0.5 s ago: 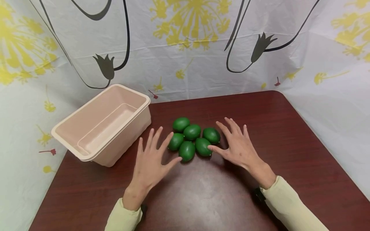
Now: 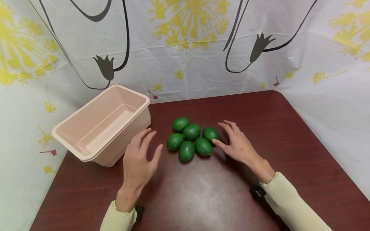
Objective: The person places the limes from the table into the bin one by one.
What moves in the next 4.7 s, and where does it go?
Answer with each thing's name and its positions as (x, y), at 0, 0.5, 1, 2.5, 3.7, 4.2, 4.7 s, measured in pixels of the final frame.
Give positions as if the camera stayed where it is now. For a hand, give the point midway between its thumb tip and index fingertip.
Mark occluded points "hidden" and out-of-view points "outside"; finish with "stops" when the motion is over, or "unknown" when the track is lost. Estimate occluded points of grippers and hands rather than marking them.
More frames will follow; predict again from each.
left hand: (162, 139) (143, 135) (117, 134) (97, 145) (86, 145) (86, 146) unknown
right hand: (219, 132) (218, 132) (217, 132) (213, 134) (215, 135) (215, 130) (212, 127)

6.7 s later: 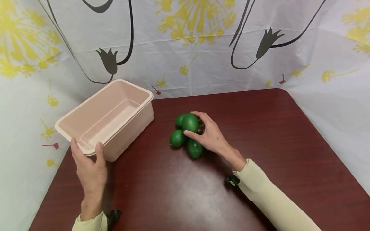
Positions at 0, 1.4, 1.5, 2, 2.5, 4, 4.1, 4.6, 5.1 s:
green lime: (191, 124) (181, 127) (180, 126) (174, 126) (171, 125) (160, 125) (160, 125) (157, 122) (151, 122)
right hand: (190, 123) (181, 127) (181, 126) (176, 127) (172, 126) (164, 125) (163, 125) (159, 123) (156, 123)

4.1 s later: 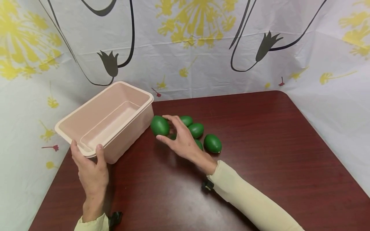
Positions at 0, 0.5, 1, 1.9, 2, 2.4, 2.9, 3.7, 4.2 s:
green lime: (160, 126) (157, 124) (152, 123) (147, 119) (147, 119) (143, 117) (141, 115) (134, 113) (131, 114)
right hand: (163, 126) (159, 124) (156, 124) (152, 120) (152, 120) (148, 118) (146, 116) (140, 115) (137, 114)

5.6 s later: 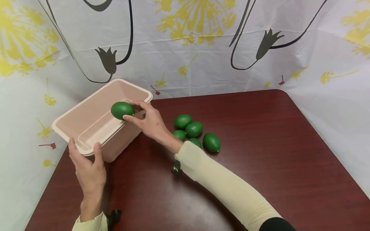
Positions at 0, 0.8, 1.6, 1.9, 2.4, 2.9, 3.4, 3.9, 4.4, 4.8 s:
green lime: (123, 111) (118, 112) hidden hidden hidden hidden hidden (118, 119) stops
right hand: (129, 110) (125, 109) (137, 112) (149, 111) (166, 111) (178, 114) (186, 116) (190, 118) (188, 121) (186, 119)

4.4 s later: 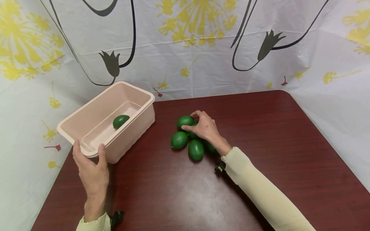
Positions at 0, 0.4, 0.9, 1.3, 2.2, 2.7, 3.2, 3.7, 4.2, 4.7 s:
green lime: (186, 123) (186, 121) (186, 121) (186, 122) (182, 117) (176, 114) (172, 114) (165, 115) (157, 116) (152, 115)
right hand: (190, 122) (188, 120) (188, 119) (188, 120) (184, 117) (178, 113) (175, 114) (168, 116) (160, 117) (155, 115)

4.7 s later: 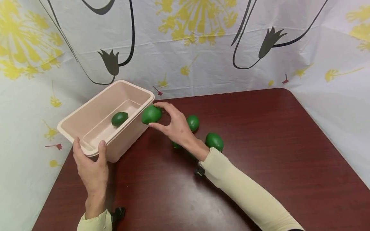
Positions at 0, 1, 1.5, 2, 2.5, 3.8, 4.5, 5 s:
green lime: (151, 115) (141, 117) (137, 117) (135, 116) (132, 114) (128, 111) (124, 111) (130, 115)
right hand: (155, 115) (145, 118) (141, 117) (139, 116) (136, 114) (133, 111) (128, 111) (134, 115)

